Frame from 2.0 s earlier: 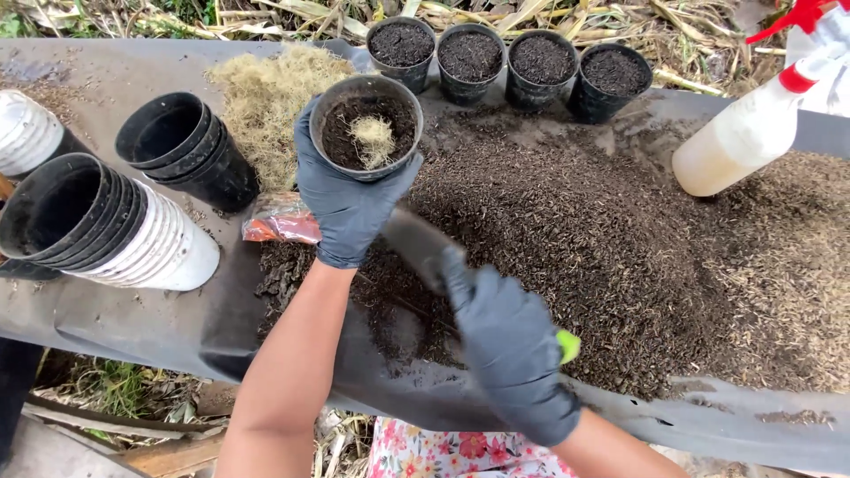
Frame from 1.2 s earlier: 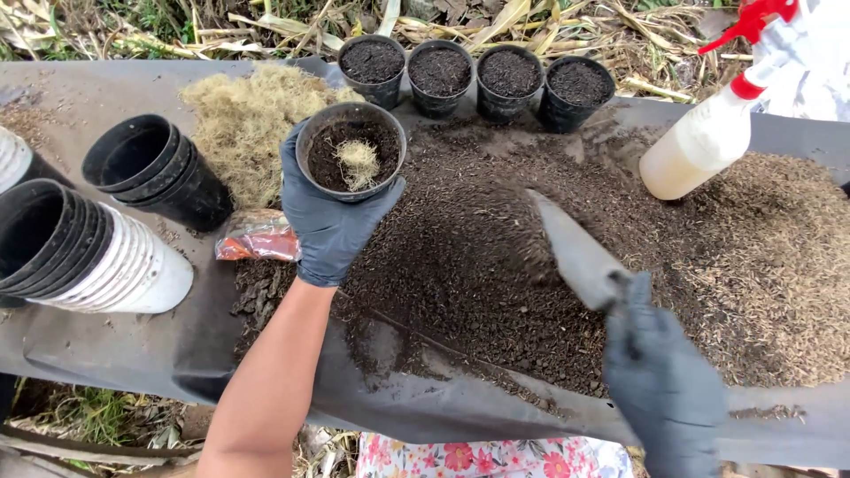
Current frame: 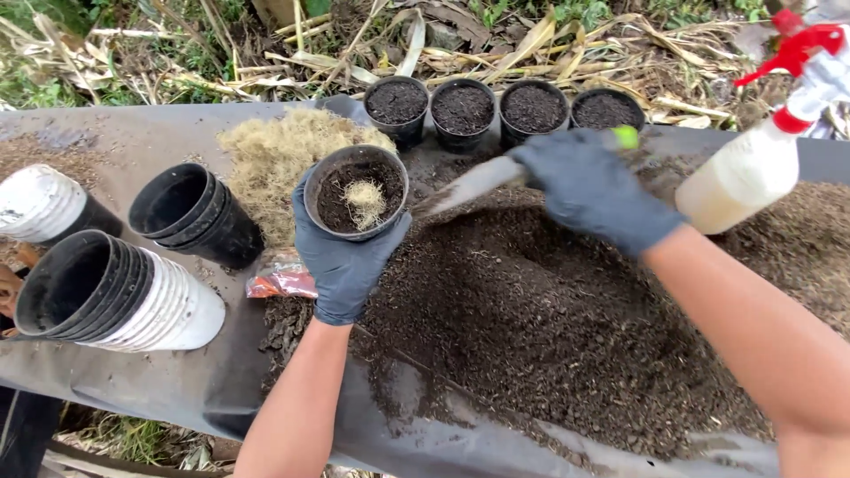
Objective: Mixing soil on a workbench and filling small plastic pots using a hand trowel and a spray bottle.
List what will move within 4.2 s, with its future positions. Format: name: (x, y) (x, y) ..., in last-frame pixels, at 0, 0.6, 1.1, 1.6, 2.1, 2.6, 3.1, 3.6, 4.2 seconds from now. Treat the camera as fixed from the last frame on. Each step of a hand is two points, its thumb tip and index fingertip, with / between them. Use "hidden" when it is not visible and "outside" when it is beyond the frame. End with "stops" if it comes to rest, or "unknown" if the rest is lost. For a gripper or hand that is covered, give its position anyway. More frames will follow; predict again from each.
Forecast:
small black plastic pot: (356, 194) (358, 194) (367, 198) (412, 217) (399, 210) (397, 208) (401, 213) (430, 222) (409, 216)
hand trowel with green-tipped handle: (521, 167) (528, 177) (512, 188) (708, 226) (581, 334) (647, 220) (558, 199) (637, 268) (623, 443)
left hand: (339, 197)/(343, 173) (394, 216)/(327, 178) (384, 209)/(341, 176) (367, 202)/(394, 184) (359, 206)/(380, 180) (341, 197)/(384, 177) (371, 207)/(388, 184) (437, 242)/(407, 188) (442, 252)/(392, 187)
right hand: (538, 182)/(526, 176) (550, 181)/(531, 185) (540, 196)/(520, 191) (716, 243)/(717, 225) (586, 357)/(605, 331) (638, 234)/(658, 231) (585, 226)/(558, 205) (687, 276)/(638, 251) (669, 447)/(640, 421)

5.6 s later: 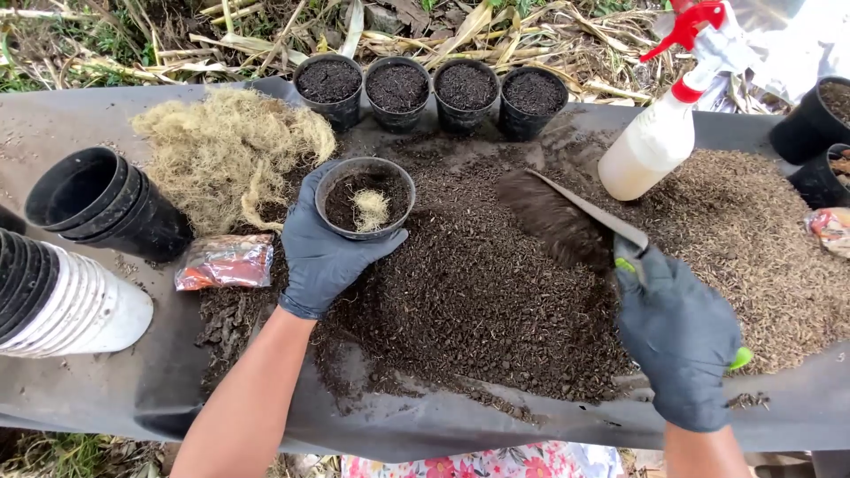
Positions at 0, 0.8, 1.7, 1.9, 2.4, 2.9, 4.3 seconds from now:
hand trowel with green-tipped handle: (632, 252) (648, 293) (559, 271) (572, 265) (676, 363) (648, 366) (557, 243)
left hand: (396, 244)/(343, 167) (369, 236)/(341, 171) (391, 239)/(344, 166) (392, 239)/(342, 166) (402, 238)/(347, 168) (401, 238)/(346, 169) (388, 229)/(323, 162)
right hand: (624, 265)/(643, 257) (639, 314)/(652, 314) (592, 285)/(568, 260) (600, 281)/(566, 249) (693, 359)/(687, 341) (660, 357)/(651, 339) (585, 230)/(580, 215)

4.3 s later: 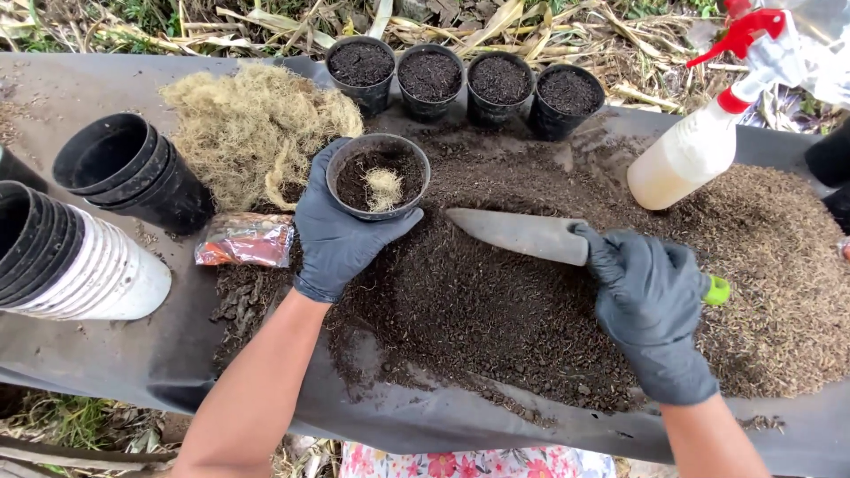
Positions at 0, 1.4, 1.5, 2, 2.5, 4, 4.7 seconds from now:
small black plastic pot: (379, 178) (385, 181) (386, 181) (394, 188) (395, 189) (445, 220) (448, 220)
hand trowel with green-tipped handle: (582, 246) (610, 182) (631, 184) (692, 251) (741, 314) (680, 254) (584, 180)
left hand: (413, 217)/(352, 144) (419, 220)/(361, 144) (419, 218)/(361, 143) (412, 237)/(374, 156) (425, 234)/(376, 152) (474, 261)/(423, 182) (479, 258)/(430, 180)
right hand: (611, 234)/(608, 220) (615, 189)/(607, 172) (623, 185)/(637, 189) (703, 267)/(699, 238) (763, 335)/(754, 311) (720, 268)/(722, 243) (627, 174)/(623, 142)

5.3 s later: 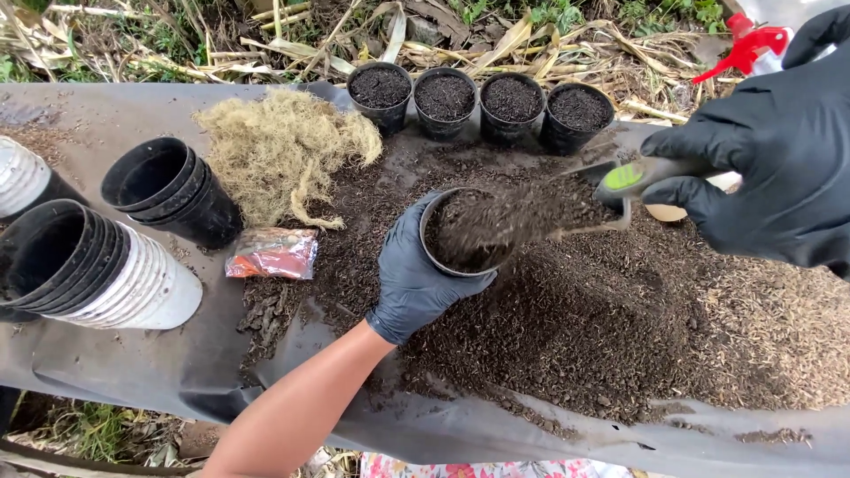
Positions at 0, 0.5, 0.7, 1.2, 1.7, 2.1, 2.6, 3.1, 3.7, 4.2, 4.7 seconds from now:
small black plastic pot: (467, 235) (461, 236) (463, 237) (465, 240) (459, 229) (453, 225) (461, 232) (462, 234) (456, 232) stops
hand trowel with green-tipped handle: (604, 186) (607, 175) (616, 166) (657, 146) (642, 170) (656, 197) (596, 250) (590, 243) (596, 251) (657, 258) (660, 220)
left hand: (495, 269)/(449, 192) (492, 267)/(447, 196) (489, 277)/(444, 198) (487, 278)/(439, 200) (487, 264)/(435, 194) (463, 261)/(436, 198) (494, 267)/(434, 197) (498, 273)/(442, 201) (489, 272)/(434, 203) (485, 277)/(439, 205) (415, 220)/(431, 203)
right hand: (639, 187)/(639, 156) (659, 168)/(660, 121) (648, 147)/(669, 126) (699, 121)/(746, 151) (695, 155)/(750, 206) (719, 232)/(709, 195) (579, 259)/(598, 229) (534, 254)/(543, 263) (631, 283)/(651, 281) (738, 294)/(683, 240) (710, 233)/(697, 211)

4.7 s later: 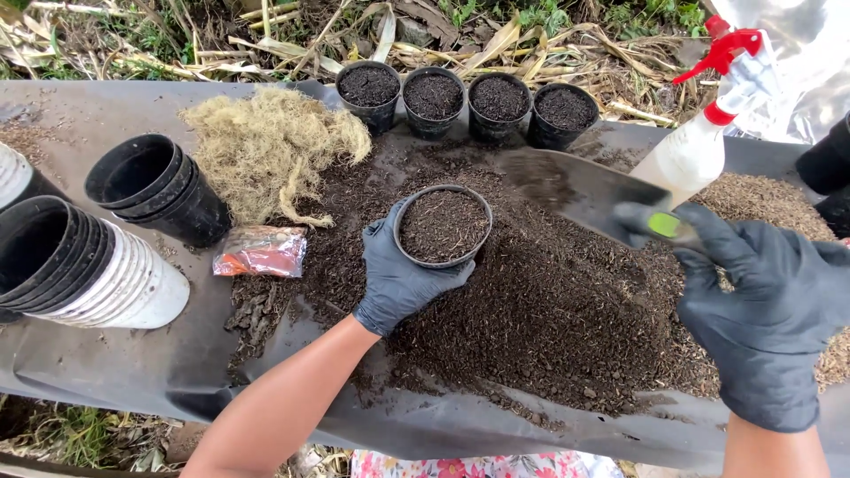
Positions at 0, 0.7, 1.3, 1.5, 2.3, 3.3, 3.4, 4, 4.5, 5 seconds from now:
small black plastic pot: (442, 228) (454, 233) (458, 236) (470, 242) stops
hand trowel with green-tipped handle: (644, 216) (597, 252) (594, 262) stops
white spray bottle with red trigger: (691, 151) (691, 151) (691, 151) (702, 149) (755, 148) (647, 356) (642, 352) (581, 371) (578, 387) (610, 391)
left hand: (406, 218)/(422, 201) (478, 274)/(438, 203) (434, 238)/(436, 198) (497, 285)/(441, 205) (492, 288)/(447, 206) (487, 283)/(448, 210) (487, 283)/(448, 210) (487, 279)/(439, 207) stops
right hand: (692, 229)/(679, 208) (632, 265)/(625, 245) (710, 178)/(740, 173) (697, 122)/(721, 106) (747, 99)/(748, 68) (585, 283)/(573, 238) (575, 280)/(563, 267) (511, 309)/(494, 270) (514, 329)/(501, 287) (537, 338)/(525, 322)

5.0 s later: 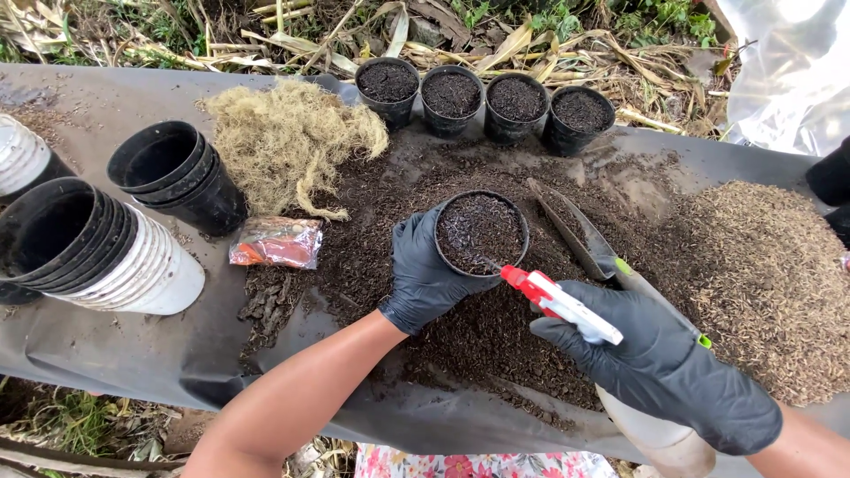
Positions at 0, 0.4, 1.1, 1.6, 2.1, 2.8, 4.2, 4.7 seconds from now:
white spray bottle with red trigger: (635, 382) (658, 377) (654, 378) (653, 365) (643, 370) (652, 365) (622, 340) (612, 348)
right hand: (550, 336)/(538, 319) (605, 294)/(582, 266) (572, 336)/(558, 289) (581, 319)/(565, 258) (565, 324)/(553, 276) (583, 318)/(584, 245) (528, 281)/(528, 241) (521, 293)/(516, 241)

